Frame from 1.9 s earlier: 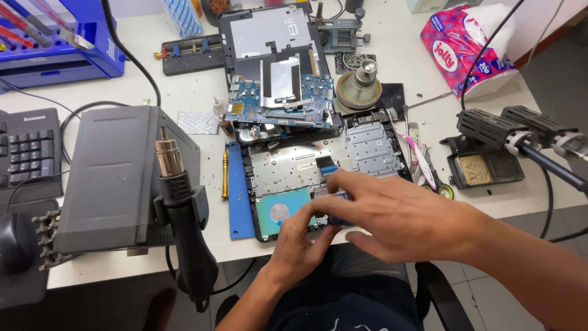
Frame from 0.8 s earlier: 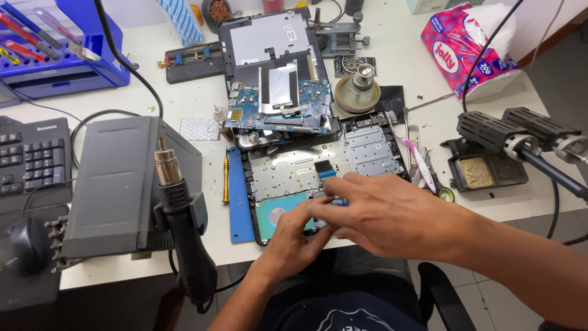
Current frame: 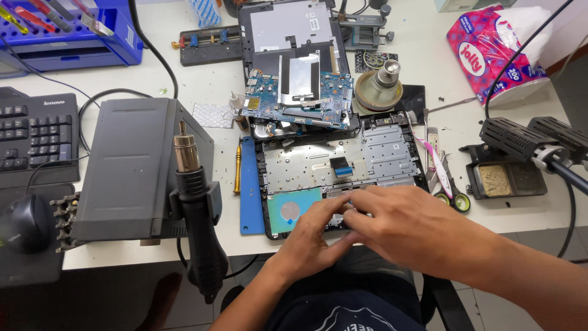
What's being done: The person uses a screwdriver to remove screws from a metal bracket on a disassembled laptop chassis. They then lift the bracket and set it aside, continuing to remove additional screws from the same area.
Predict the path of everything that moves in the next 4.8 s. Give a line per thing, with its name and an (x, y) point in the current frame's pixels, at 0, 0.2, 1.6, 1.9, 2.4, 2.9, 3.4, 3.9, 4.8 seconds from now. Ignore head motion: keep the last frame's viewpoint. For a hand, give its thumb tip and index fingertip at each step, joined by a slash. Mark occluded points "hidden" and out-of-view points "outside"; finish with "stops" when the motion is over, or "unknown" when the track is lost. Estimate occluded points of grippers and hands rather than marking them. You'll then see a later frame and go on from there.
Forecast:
blue and black screwdriver: hidden hidden (400, 179) (403, 176) (399, 182) (393, 185) (392, 184) (391, 186) (390, 192)
left hand: (357, 236)/(352, 194) (350, 229)/(352, 213) (300, 175)/(299, 174) (300, 174)/(300, 172) (310, 192)/(310, 191) (327, 221)/(326, 223) (327, 223)/(328, 224) (328, 228)/(329, 222) (324, 228)/(324, 222)
right hand: (360, 229)/(362, 223) (354, 240)/(331, 218) (396, 178)/(399, 166) (403, 172)/(406, 163) (400, 178)/(404, 169) (394, 183)/(397, 172) (393, 182)/(396, 172) (393, 185)/(397, 172) (389, 191)/(394, 176)

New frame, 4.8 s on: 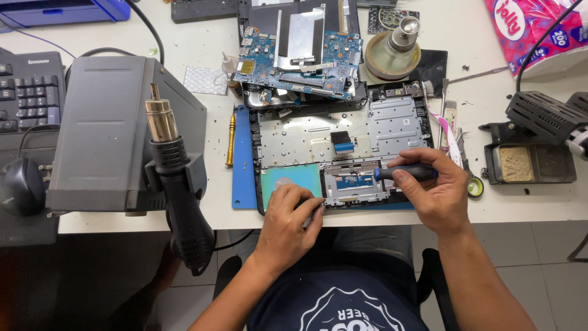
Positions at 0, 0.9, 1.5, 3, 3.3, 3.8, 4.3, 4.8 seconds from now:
blue and black screwdriver: (395, 173) (382, 188) (373, 192) hidden hidden (329, 198) stops
left hand: (321, 207)/(322, 201) (321, 210)/(325, 205) (319, 209)/(325, 204) (315, 207)/(312, 210) (313, 212)/(318, 202) (332, 207)/(325, 188) (332, 201)/(328, 182) (329, 201)/(317, 159)
right hand: (395, 172)/(402, 155) (375, 190)/(378, 168) (362, 193)/(360, 176) (314, 207)/(337, 200) (330, 203)/(333, 201) (316, 212)/(335, 189) (324, 208)/(325, 189) (320, 211)/(325, 183)

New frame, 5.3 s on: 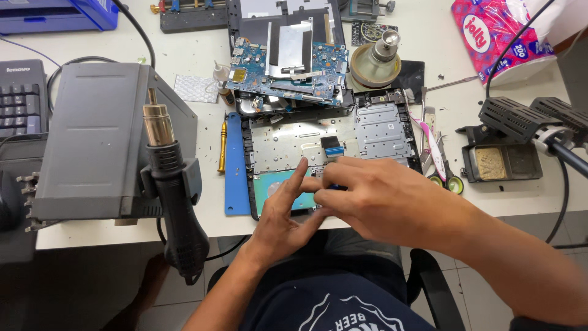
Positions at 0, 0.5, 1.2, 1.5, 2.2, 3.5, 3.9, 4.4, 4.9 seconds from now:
blue and black screwdriver: (333, 188) (326, 200) hidden hidden hidden (424, 170) (423, 170) (394, 162) (392, 164)
left hand: (330, 208)/(302, 160) (329, 208)/(315, 166) (328, 211)/(309, 162) (340, 213)/(314, 160) (332, 212)/(310, 163) (332, 214)/(328, 207) (328, 214)/(326, 206) (303, 208)/(301, 200) (335, 179)/(339, 174)
right hand: (327, 204)/(332, 199) (322, 220)/(320, 188) (336, 210)/(332, 213) (331, 223)/(323, 195) (339, 208)/(340, 217) (424, 174)/(424, 148) (427, 173)/(427, 151) (403, 163)/(406, 141) (404, 170)/(407, 146)

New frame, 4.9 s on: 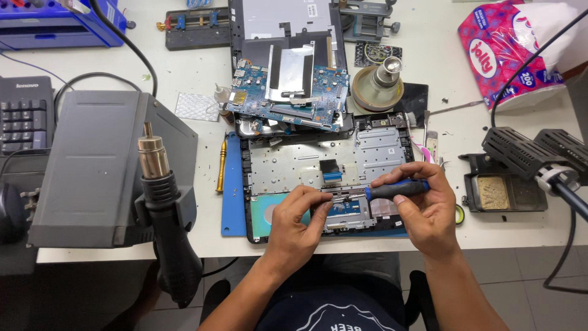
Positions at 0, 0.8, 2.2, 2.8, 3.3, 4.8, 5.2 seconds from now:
blue and black screwdriver: (386, 190) (381, 199) (397, 196) (399, 194) (399, 194) (442, 214) (433, 212)
left hand: (328, 203)/(333, 199) (324, 203)/(327, 196) (322, 192)/(328, 197) (325, 191)/(332, 189) (325, 193)/(334, 189) (370, 232)/(367, 217) (372, 229)/(369, 218)
right hand: (399, 197)/(402, 173) (386, 210)/(397, 173) (407, 203)/(414, 180) (412, 198)/(417, 180) (412, 197)/(417, 180) (446, 213)/(459, 193) (432, 207)/(441, 197)

